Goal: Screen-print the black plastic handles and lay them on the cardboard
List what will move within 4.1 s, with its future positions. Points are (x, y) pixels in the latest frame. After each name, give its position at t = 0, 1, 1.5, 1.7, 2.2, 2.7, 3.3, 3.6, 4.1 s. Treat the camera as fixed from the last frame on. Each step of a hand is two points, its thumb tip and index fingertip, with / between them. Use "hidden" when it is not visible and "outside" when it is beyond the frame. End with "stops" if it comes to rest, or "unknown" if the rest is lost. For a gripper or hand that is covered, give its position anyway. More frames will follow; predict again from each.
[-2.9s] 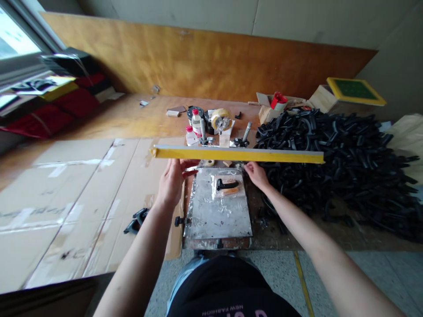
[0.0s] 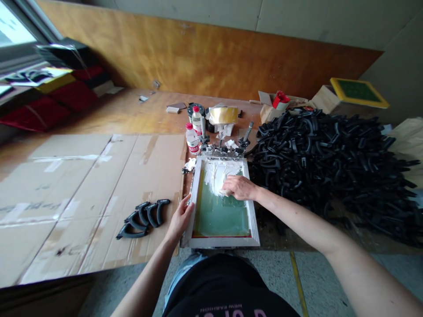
screen-printing frame with green mesh: (221, 199) (228, 160) (249, 146) stops
small ink squeegee: (225, 186) (227, 141) stops
bunch of black plastic handles: (148, 216) (148, 216) (148, 216) (148, 216) (135, 217) (133, 216) (135, 211) (133, 209) (133, 207)
black plastic handle: (130, 233) (130, 233) (130, 233) (130, 233) (122, 234) (118, 231) (114, 226) (112, 223) (110, 216)
black plastic handle: hidden (228, 184) (190, 215) (139, 240) (106, 245) (102, 244) (101, 238) (97, 233) (94, 224)
left hand: (194, 204)/(191, 196) (179, 158)/(187, 155) (189, 213)/(199, 216) (142, 235)/(156, 240) (121, 241)/(130, 250) (135, 235)/(134, 228) (134, 223)/(131, 226) (133, 220)/(129, 223) (131, 215)/(126, 216)

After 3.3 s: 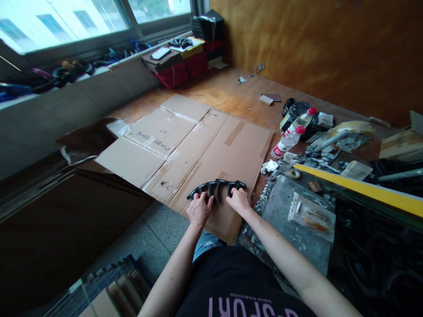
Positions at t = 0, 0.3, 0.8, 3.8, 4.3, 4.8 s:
screen-printing frame with green mesh: (366, 187) (366, 187) (366, 187) (366, 187) (366, 187) (290, 223)
bunch of black plastic handles: (218, 188) (217, 185) (216, 182) (252, 126) stops
black plastic handle: (202, 191) (201, 187) (201, 181) (245, 126) stops
black plastic handle: (194, 195) (192, 191) (192, 182) hidden hidden hidden
black plastic handle: hidden hidden hidden (386, 261) (315, 215) hidden
left hand: (213, 197)/(207, 196) (212, 193)/(206, 192) (211, 187)/(206, 184) unknown
right hand: (230, 197)/(232, 194) (225, 194)/(229, 192) (221, 193)/(226, 192) (371, 263)/(371, 250) (310, 219)/(307, 210) (383, 221)/(384, 212)

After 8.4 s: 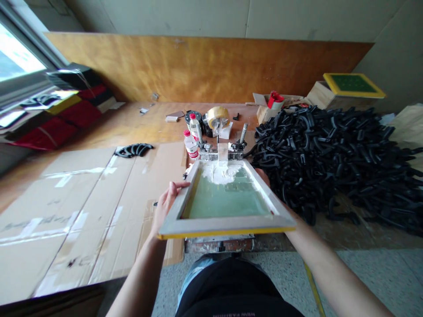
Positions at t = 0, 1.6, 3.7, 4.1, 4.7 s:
screen-printing frame with green mesh: (223, 194) (226, 166) (227, 172) (225, 200) (223, 202)
small ink squeegee: (223, 153) (223, 153) (223, 153) (223, 153) (221, 187)
left hand: (181, 190)/(191, 191) (171, 164)/(182, 161) (170, 168)/(183, 165) (180, 191)/(188, 190) (195, 206)/(193, 200)

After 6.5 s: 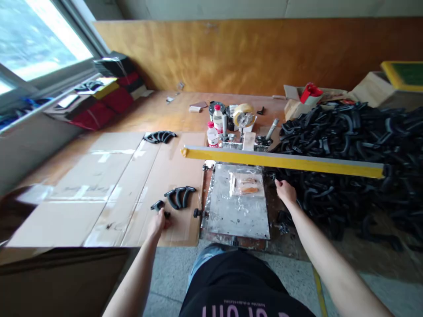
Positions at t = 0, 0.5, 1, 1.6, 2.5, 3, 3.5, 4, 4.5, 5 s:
screen-printing frame with green mesh: (261, 159) (261, 159) (247, 189) (240, 198) (252, 174) (263, 153) stops
small ink squeegee: (249, 142) (249, 142) (249, 142) (246, 184) (249, 142) stops
black plastic handle: (276, 180) (243, 184) hidden hidden hidden (229, 184) (155, 217) (150, 210) (152, 205) (152, 203)
right hand: (277, 180)/(279, 184) (252, 187)/(246, 184) (275, 172)/(271, 170) (247, 185)/(244, 187) (279, 157)/(276, 157) (237, 192)/(235, 190) (181, 206)/(179, 205) (178, 203)/(182, 198) stops

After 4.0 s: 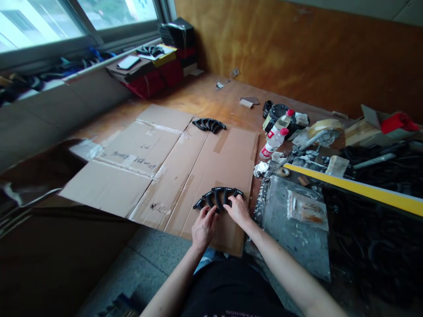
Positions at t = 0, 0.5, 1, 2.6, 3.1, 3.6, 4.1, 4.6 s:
screen-printing frame with green mesh: (350, 185) (350, 185) (350, 185) (350, 185) (350, 185) (350, 185) (350, 185) (314, 225)
black plastic handle: (226, 196) (228, 196) (229, 196) (211, 140) stops
black plastic handle: (217, 197) (219, 196) (220, 195) (204, 139) stops
black plastic handle: (209, 199) (209, 196) (210, 195) (198, 138) stops
black plastic handle: (200, 205) (200, 199) (201, 197) (193, 139) stops
black plastic handle: hidden hidden hidden hidden (368, 260) (335, 221) (313, 211) hidden
left hand: (216, 215)/(216, 208) (215, 204)/(214, 201) (221, 211)/(217, 200) (212, 160)/(205, 148) unknown
right hand: (225, 205)/(228, 200) (226, 204)/(228, 203) (228, 205)/(228, 199) (219, 191)/(219, 187) (377, 276)/(366, 257) (336, 224)/(333, 225) (308, 217)/(305, 200) unknown

